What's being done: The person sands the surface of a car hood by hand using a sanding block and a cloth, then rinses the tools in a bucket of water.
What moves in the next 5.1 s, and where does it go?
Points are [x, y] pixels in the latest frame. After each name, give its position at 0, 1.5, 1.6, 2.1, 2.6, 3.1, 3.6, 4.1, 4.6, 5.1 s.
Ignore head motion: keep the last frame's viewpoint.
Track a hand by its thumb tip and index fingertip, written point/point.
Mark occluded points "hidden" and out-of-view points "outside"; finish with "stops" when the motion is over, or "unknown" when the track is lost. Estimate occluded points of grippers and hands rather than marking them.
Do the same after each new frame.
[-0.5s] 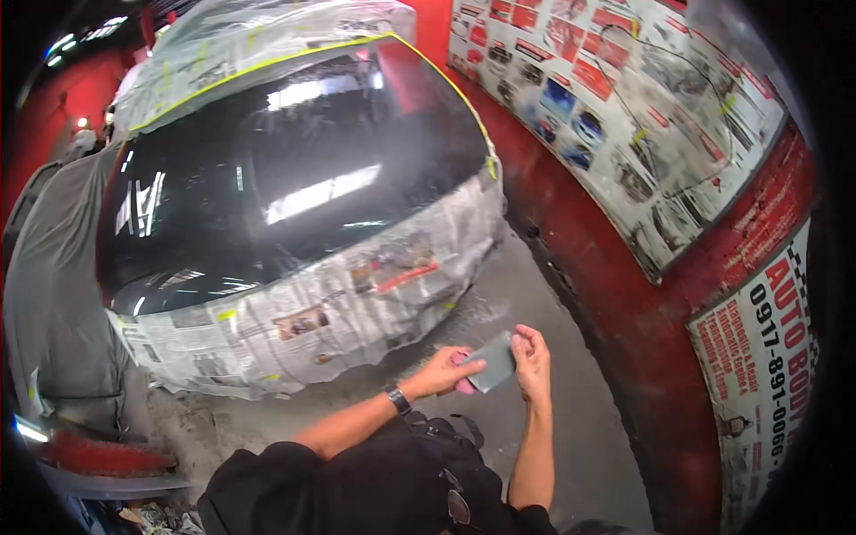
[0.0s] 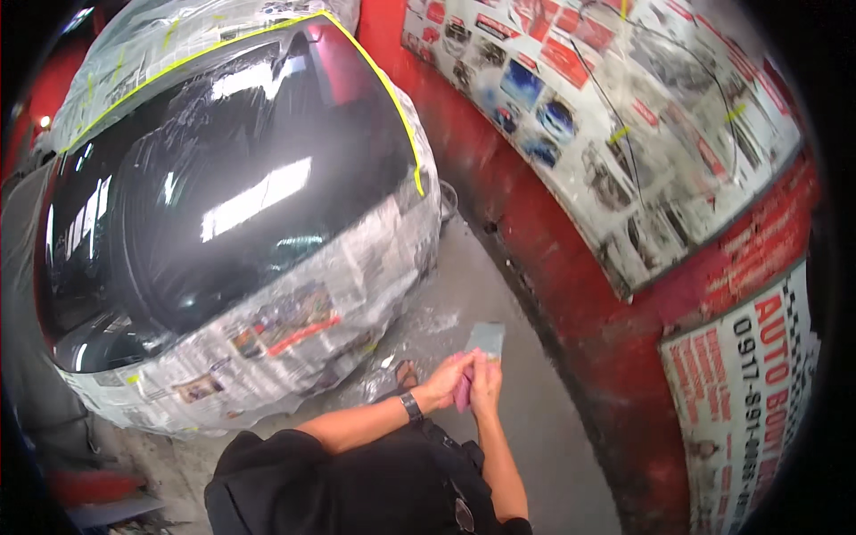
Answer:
pink cloth: [463, 391] [489, 226] [487, 216] [472, 244] [525, 316] [528, 311] [573, 316] [559, 355] [544, 395] [516, 411]
sanding block with grey sandpaper: [486, 342] [485, 205] [481, 197] [469, 207] [465, 220] [451, 214] [436, 207] [442, 271] [448, 366] [412, 429]
grey water bucket: [447, 203] [447, 203] [447, 203] [447, 203] [429, 220] [429, 207] [431, 214] [462, 257] [454, 374] [402, 429]
left hand: [475, 352]/[485, 361] [465, 207]/[475, 208] [465, 197]/[474, 199] [467, 237]/[466, 246] [517, 309]/[521, 326] [526, 305]/[532, 320] [567, 310]/[564, 316] [548, 355]/[545, 360] [544, 401]/[538, 399] [516, 412]/[510, 422]
right hand: [474, 362]/[479, 356] [476, 209]/[468, 202] [475, 198]/[466, 194] [472, 201]/[467, 216] [470, 216]/[457, 227] [444, 206]/[444, 218] [431, 206]/[437, 216] [451, 240]/[458, 249] [442, 370]/[461, 367] [420, 432]/[426, 418]

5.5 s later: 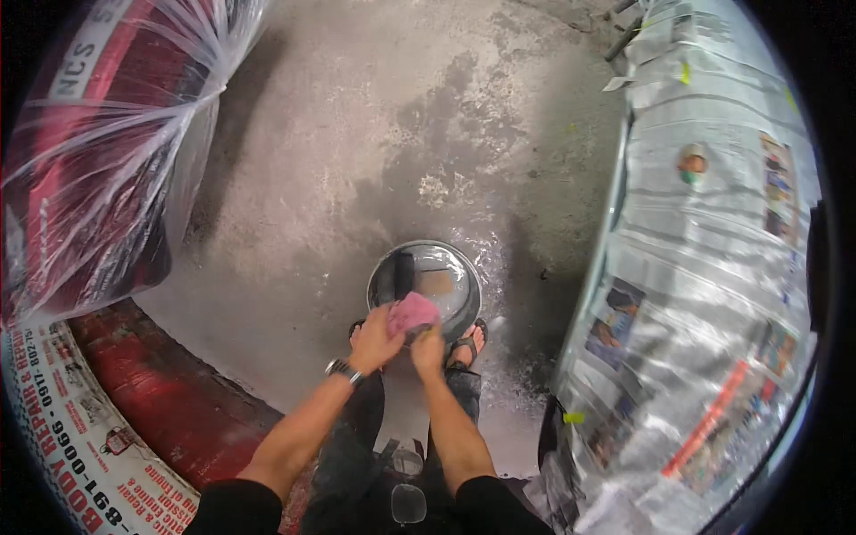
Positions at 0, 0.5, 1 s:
pink cloth: [413, 314] [422, 293] [411, 306]
sanding block with grey sandpaper: [420, 330] [440, 308] hidden
left hand: [402, 328]/[397, 303] [434, 304]/[430, 299] [412, 306]/[413, 298]
right hand: [424, 331]/[435, 315] [435, 312]/[441, 305] [406, 312]/[401, 319]

